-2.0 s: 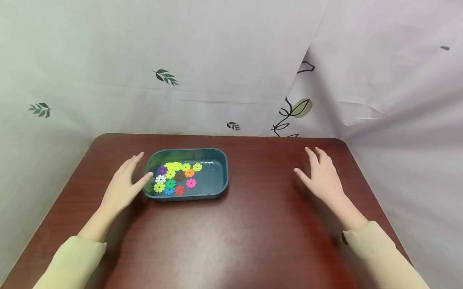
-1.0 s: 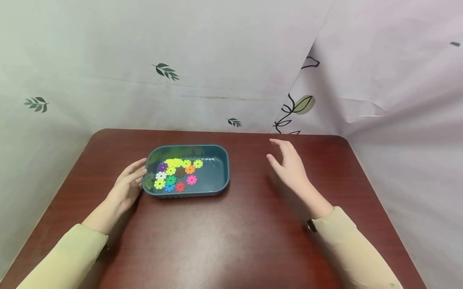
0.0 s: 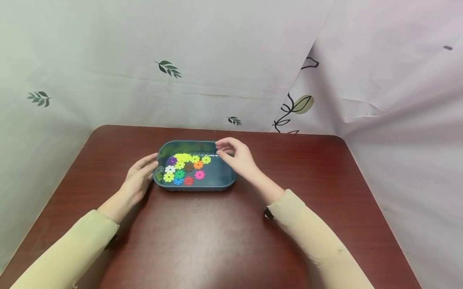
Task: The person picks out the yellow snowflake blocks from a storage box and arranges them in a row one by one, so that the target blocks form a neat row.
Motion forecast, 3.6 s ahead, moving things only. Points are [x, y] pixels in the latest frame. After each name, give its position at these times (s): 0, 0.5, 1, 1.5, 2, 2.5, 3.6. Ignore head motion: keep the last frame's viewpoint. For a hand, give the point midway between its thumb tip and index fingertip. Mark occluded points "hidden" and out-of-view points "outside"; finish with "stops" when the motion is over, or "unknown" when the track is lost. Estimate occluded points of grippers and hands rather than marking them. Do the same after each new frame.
yellow snowflake block: [169, 177] [169, 177] [169, 177] [169, 177] [168, 177] [170, 176] [194, 149]
right hand: [212, 149] [181, 161] [165, 166] [160, 174] [162, 178] [163, 177] [188, 149]

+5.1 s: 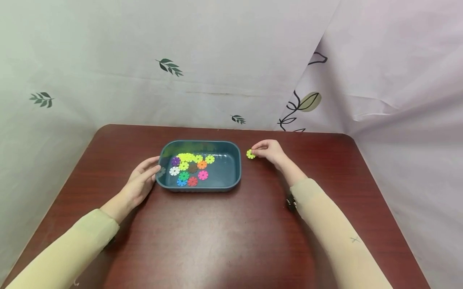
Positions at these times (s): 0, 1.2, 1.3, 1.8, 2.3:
right hand: [249, 152] [249, 156] [249, 155] [247, 146] [232, 135]

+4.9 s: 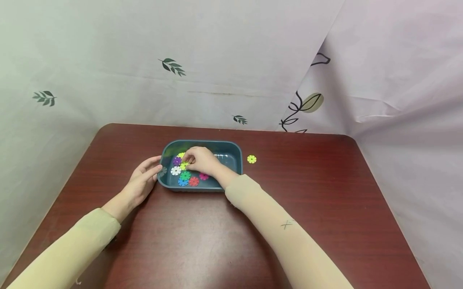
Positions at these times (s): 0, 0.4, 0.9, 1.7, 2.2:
yellow snowflake block: [184, 166] [185, 167] [185, 168] [184, 161] [195, 151]
right hand: [178, 166] [178, 167] [176, 168] [176, 161] [186, 151]

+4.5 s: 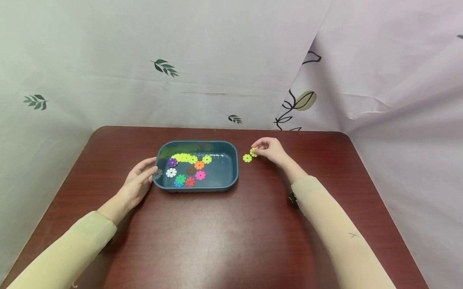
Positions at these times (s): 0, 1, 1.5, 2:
right hand: [250, 150] [252, 156] [252, 150] [243, 134]

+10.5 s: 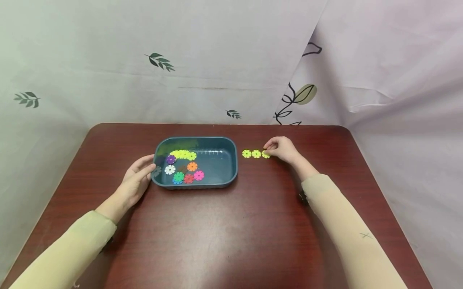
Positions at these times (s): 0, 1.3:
right hand: [262, 151] [253, 135]

